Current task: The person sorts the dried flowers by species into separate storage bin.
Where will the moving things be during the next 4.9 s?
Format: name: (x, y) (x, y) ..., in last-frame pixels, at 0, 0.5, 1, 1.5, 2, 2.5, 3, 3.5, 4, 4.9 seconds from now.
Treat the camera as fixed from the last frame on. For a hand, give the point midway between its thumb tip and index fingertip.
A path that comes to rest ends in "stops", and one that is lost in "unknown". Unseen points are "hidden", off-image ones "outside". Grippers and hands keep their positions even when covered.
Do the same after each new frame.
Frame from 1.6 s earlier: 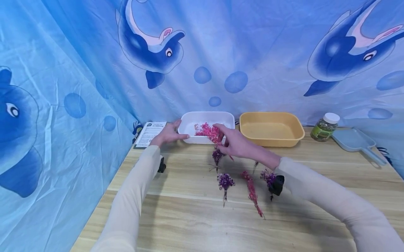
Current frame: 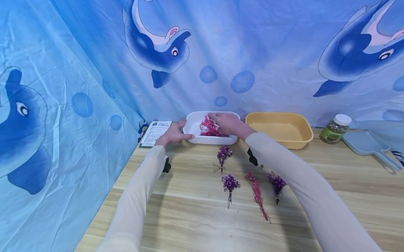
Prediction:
slender pink dried flower sprig: (256, 190) (256, 190) (256, 190) (256, 190) (256, 190) (256, 190) (256, 189) (254, 189) (254, 189) (256, 180)
right hand: (210, 121) (212, 121) (230, 132) (248, 159) (263, 188) (261, 196) (255, 197) (253, 193) (252, 194) (254, 186)

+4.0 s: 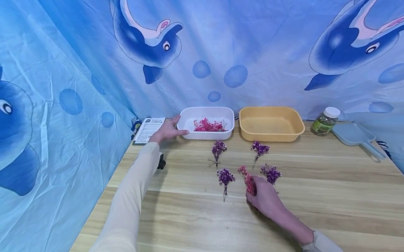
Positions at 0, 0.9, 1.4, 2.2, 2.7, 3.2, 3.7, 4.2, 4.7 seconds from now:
slender pink dried flower sprig: (249, 182) (250, 174) (246, 160) (228, 123) (216, 115) (213, 112) (208, 122) stops
right hand: (247, 187) (248, 179) (245, 166) (227, 126) (215, 119) (210, 115) (208, 114) (220, 111) (246, 121)

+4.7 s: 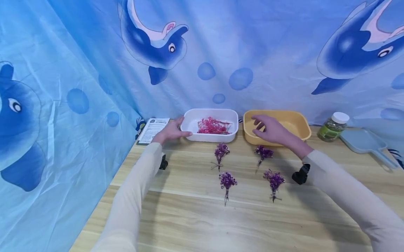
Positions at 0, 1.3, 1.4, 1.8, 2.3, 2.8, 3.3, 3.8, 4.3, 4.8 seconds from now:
left hand: (183, 124) (177, 122) (175, 120) (181, 133) (196, 149) (204, 152) (211, 153) (219, 153) (218, 155) (217, 156)
right hand: (250, 124) (306, 133) (306, 133) (305, 133) (299, 134) (299, 130) stops

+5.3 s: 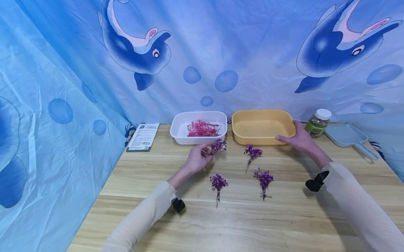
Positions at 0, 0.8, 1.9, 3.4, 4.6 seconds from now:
purple dried flower bunch: (217, 146) (240, 128) (254, 118) (259, 132) (259, 132)
left hand: (210, 151) (233, 132) (246, 120) (252, 123) (250, 152)

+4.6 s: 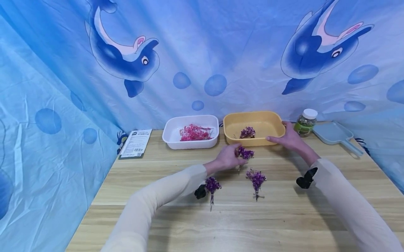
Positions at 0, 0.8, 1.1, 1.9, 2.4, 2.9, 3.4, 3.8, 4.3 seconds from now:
purple dried flower bunch: (245, 154) (246, 155) (247, 155) (245, 151) (247, 135) (249, 123) (253, 122) (255, 124) (261, 130)
left hand: (241, 153) (244, 155) (243, 157) (241, 153) (242, 137) (245, 123) (249, 122) (253, 125) (255, 128)

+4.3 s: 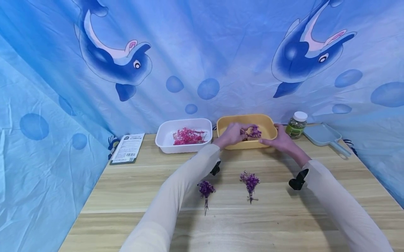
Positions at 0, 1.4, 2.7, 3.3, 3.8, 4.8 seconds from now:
purple dried flower bunch: (206, 189) (206, 189) (205, 189) (207, 189) (206, 187) (214, 164)
left hand: (247, 130) (212, 148) (206, 187) (206, 189) (205, 187) (212, 162)

